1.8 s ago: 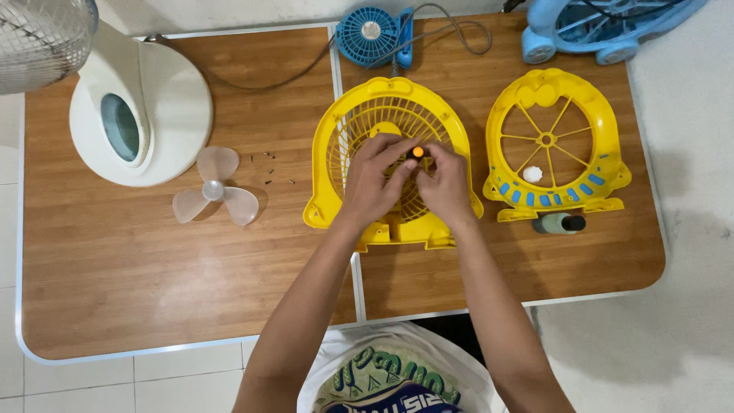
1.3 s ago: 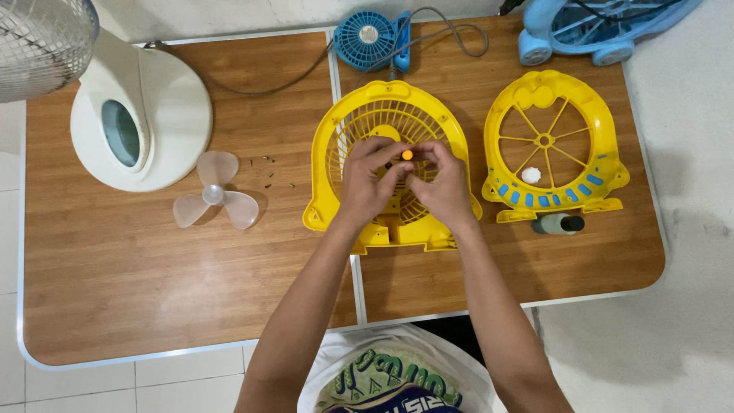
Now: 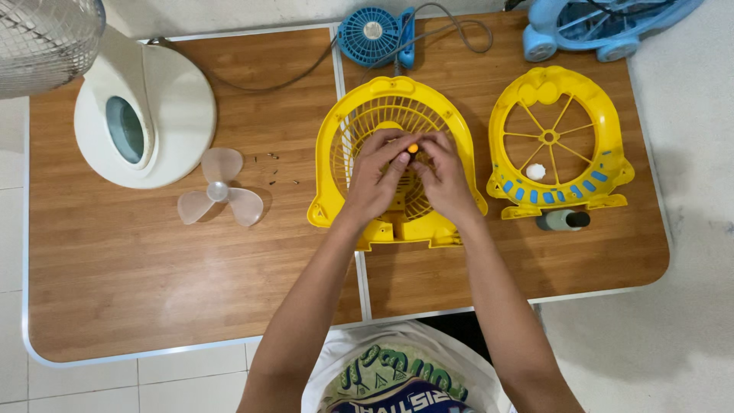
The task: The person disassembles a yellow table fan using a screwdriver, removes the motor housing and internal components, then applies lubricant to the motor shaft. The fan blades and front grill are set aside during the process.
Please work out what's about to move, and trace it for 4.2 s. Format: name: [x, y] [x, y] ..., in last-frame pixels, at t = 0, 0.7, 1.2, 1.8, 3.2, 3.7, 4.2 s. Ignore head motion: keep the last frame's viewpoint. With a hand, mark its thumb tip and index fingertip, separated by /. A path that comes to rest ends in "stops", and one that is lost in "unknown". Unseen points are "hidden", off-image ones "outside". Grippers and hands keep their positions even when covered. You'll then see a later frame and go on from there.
orange and black screwdriver: [413, 149] [406, 147] [406, 154] [400, 157] [413, 153] stops
left hand: [408, 156]/[416, 137] [403, 155]/[410, 132] [420, 165]/[400, 144] [420, 166]/[395, 150] [416, 168]/[405, 146] [412, 165]/[411, 143] [408, 166]/[413, 137]

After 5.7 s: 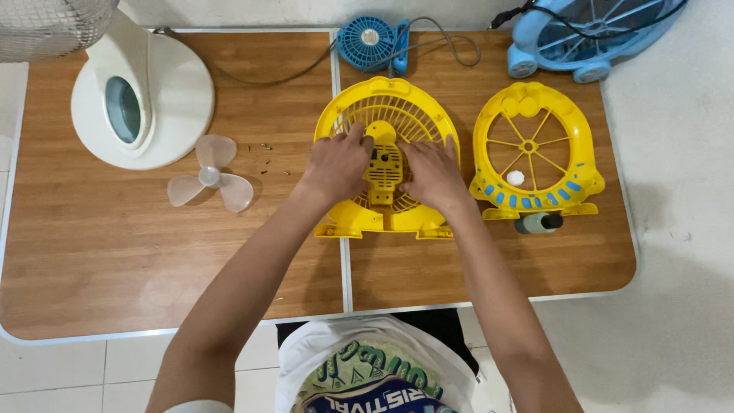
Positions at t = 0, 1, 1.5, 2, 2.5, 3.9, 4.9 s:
orange and black screwdriver: hidden [372, 149] [364, 134] [292, 135] [235, 156] [219, 174] [215, 174]
yellow slotted motor cover: [384, 164] [388, 149] [391, 132] [333, 128] [277, 141] [257, 156] [244, 149]
long metal screw: hidden hidden hidden hidden [298, 148] [277, 160] [269, 157]
long metal screw: hidden hidden hidden hidden [263, 154] [246, 171] hidden
left hand: [364, 189]/[364, 147] [369, 177]/[370, 128] [373, 164]/[370, 102] [316, 153]/[307, 103] [268, 168]/[252, 126] [249, 177]/[232, 144] [236, 166]/[213, 154]
right hand: [402, 190]/[402, 139] [402, 180]/[407, 133] [406, 167]/[410, 112] [355, 167]/[351, 109] [304, 152]/[300, 120] [288, 161]/[285, 140] [271, 160]/[266, 154]

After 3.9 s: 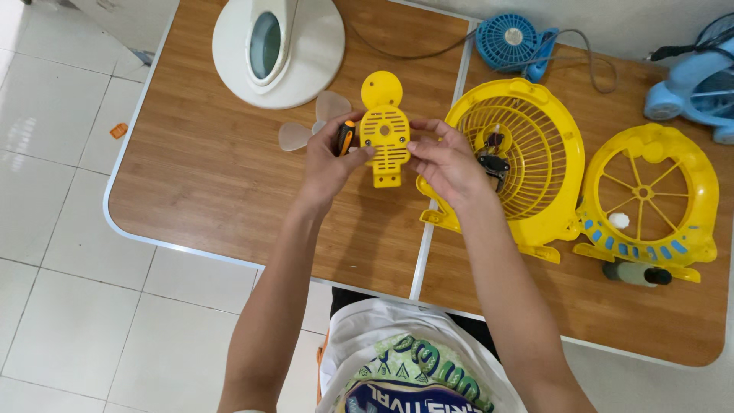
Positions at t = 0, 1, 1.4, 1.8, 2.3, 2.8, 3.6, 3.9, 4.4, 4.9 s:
orange and black screwdriver: [344, 138] [340, 137] [312, 141] [307, 150] [312, 148] [340, 150] [343, 152] [349, 155] [344, 151] [317, 146]
yellow slotted motor cover: [384, 131] [375, 121] [347, 129] [342, 139] [348, 138] [375, 138] [378, 144] [377, 147] [373, 144] [354, 140]
long metal screw: [401, 140] [391, 135] [392, 120] [384, 143] hidden hidden hidden hidden hidden [385, 146]
long metal screw: [368, 142] hidden hidden hidden hidden [305, 124] [359, 142] [356, 153] [328, 134] [360, 114]
left hand: [373, 149]/[364, 112] [362, 135]/[345, 118] [333, 138]/[321, 127] [327, 146]/[316, 136] [333, 143]/[326, 135] [359, 149]/[355, 138] [369, 152]/[360, 142] [374, 162]/[359, 147] [365, 160]/[354, 145] [339, 153]/[328, 140]
right hand: [412, 144]/[412, 123] [391, 139]/[389, 131] [388, 119]/[389, 106] [391, 135]/[386, 127] [370, 121]/[373, 113] [369, 151]/[367, 138] [376, 156]/[381, 145] [374, 161]/[382, 148] [370, 160]/[375, 151] [399, 135]/[391, 132]

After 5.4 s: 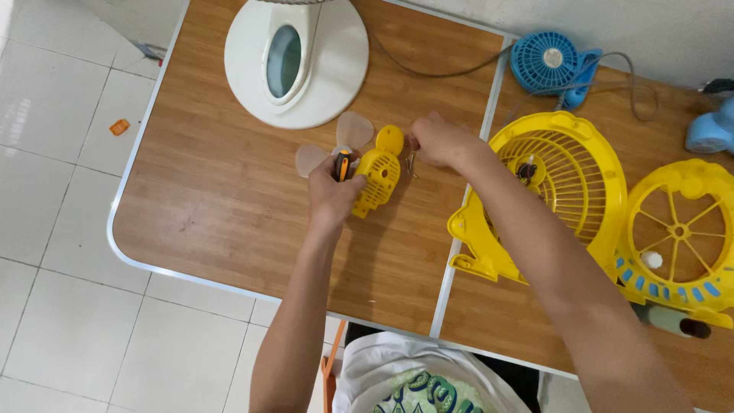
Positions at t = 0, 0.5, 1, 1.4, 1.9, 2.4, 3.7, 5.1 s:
orange and black screwdriver: [342, 165] [373, 100] [369, 86] [378, 92] [388, 91] [415, 92] [544, 199] [554, 199]
yellow slotted motor cover: [378, 172] [411, 106] [397, 91] [405, 93] [412, 97] [437, 98] [451, 115] [451, 115]
yellow rear fan grille housing: [544, 202] [544, 202] [544, 202] [544, 202] [544, 202] [544, 202] [531, 209] [524, 216]
black and copper fan motor: [520, 211] [520, 211] [520, 211] [520, 211] [520, 211] [520, 211] [520, 211] [530, 224]
long metal screw: [413, 158] [426, 197] stops
left hand: [363, 177]/[359, 159] [390, 105]/[387, 100] [383, 100]/[372, 84] [395, 104]/[382, 84] [403, 106]/[390, 83] [426, 112]/[414, 87] [540, 208]/[547, 189] [562, 208]/[557, 187]
right hand: [424, 154]/[415, 148] [416, 109]/[425, 93] [399, 97]/[409, 82] [411, 102]/[421, 84] [415, 101]/[421, 88] [443, 100]/[443, 99] [558, 217]/[554, 190] [542, 232]/[549, 215]

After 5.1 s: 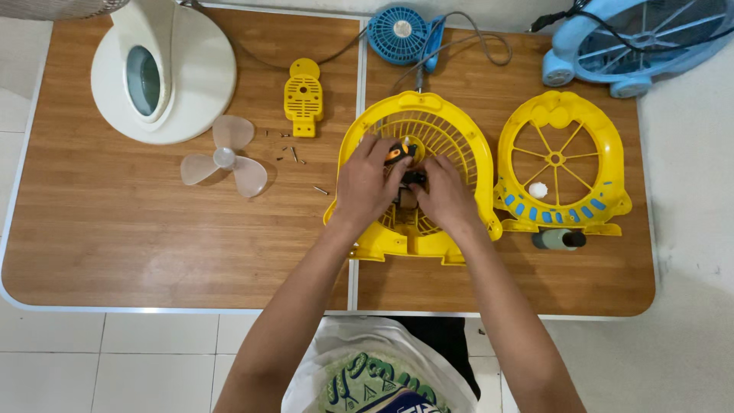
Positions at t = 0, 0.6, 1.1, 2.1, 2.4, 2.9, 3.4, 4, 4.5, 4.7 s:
orange and black screwdriver: [398, 153] [401, 148] [403, 154] [411, 154] [413, 159] [413, 160] [407, 158] [418, 148] stops
left hand: [407, 160]/[397, 141] [409, 158]/[407, 136] [408, 165]/[408, 142] [406, 164]/[415, 144] [410, 168]/[417, 150] [407, 167]/[417, 150] [415, 168]/[405, 149] [425, 154]/[419, 139] [413, 156]/[421, 145] [417, 157]/[420, 143]
right hand: [414, 187]/[419, 170] [408, 185]/[408, 167] [410, 187]/[407, 170] [410, 182]/[406, 167] [411, 183]/[409, 171] [410, 183]/[408, 170] [406, 182]/[405, 167] [410, 166]/[406, 157] [406, 172]/[403, 160] [407, 173]/[412, 156]

